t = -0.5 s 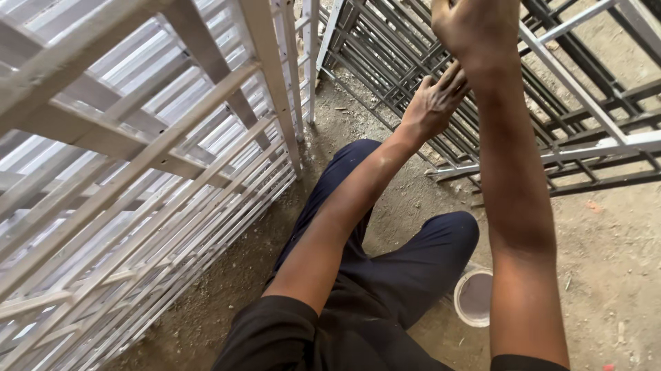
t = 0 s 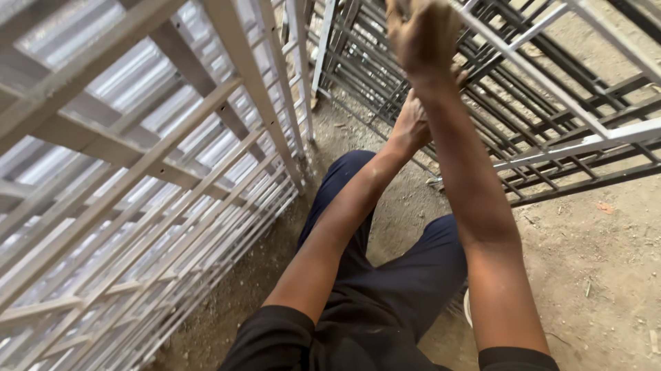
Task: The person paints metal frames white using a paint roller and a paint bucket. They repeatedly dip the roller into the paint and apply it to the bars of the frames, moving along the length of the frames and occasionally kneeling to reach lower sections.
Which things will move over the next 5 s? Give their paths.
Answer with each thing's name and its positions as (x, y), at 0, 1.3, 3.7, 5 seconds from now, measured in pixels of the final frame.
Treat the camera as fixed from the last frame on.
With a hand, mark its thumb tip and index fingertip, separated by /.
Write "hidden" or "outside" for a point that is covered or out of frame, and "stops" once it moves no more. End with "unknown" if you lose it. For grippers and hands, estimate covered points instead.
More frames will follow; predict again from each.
small white paint roller: hidden hidden outside (393, 20)
left hand: (456, 110)/(462, 73) (424, 106)/(461, 64) (445, 98)/(468, 79) (452, 94)/(473, 66)
right hand: outside outside outside (384, 25)/(402, 15)

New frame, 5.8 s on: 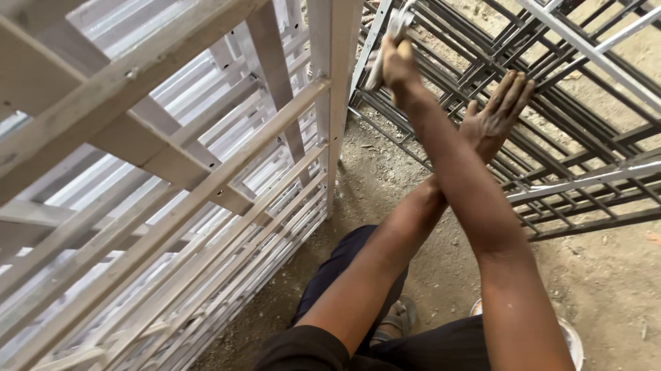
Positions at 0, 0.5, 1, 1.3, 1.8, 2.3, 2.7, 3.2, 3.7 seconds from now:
small white paint roller: (396, 28) (400, 35) (523, 30) (567, 13) (410, 25) (424, 79) (434, 121) (434, 196) (616, 219)
left hand: (510, 125)/(539, 79) (529, 123)/(539, 75) (534, 92)/(531, 59) (514, 121)/(510, 101) (466, 232)/(474, 206) (475, 221)/(470, 192) (484, 227)/(491, 209) (451, 194)/(440, 184) unknown
right hand: (385, 24)/(386, 20) (387, 47)/(389, 41) (496, 53)/(509, 28) (535, 35)/(554, 12) (393, 45)/(395, 40) (350, 108)/(353, 105) (430, 150)/(435, 147) (449, 216)/(456, 199) (590, 245)/(576, 232)

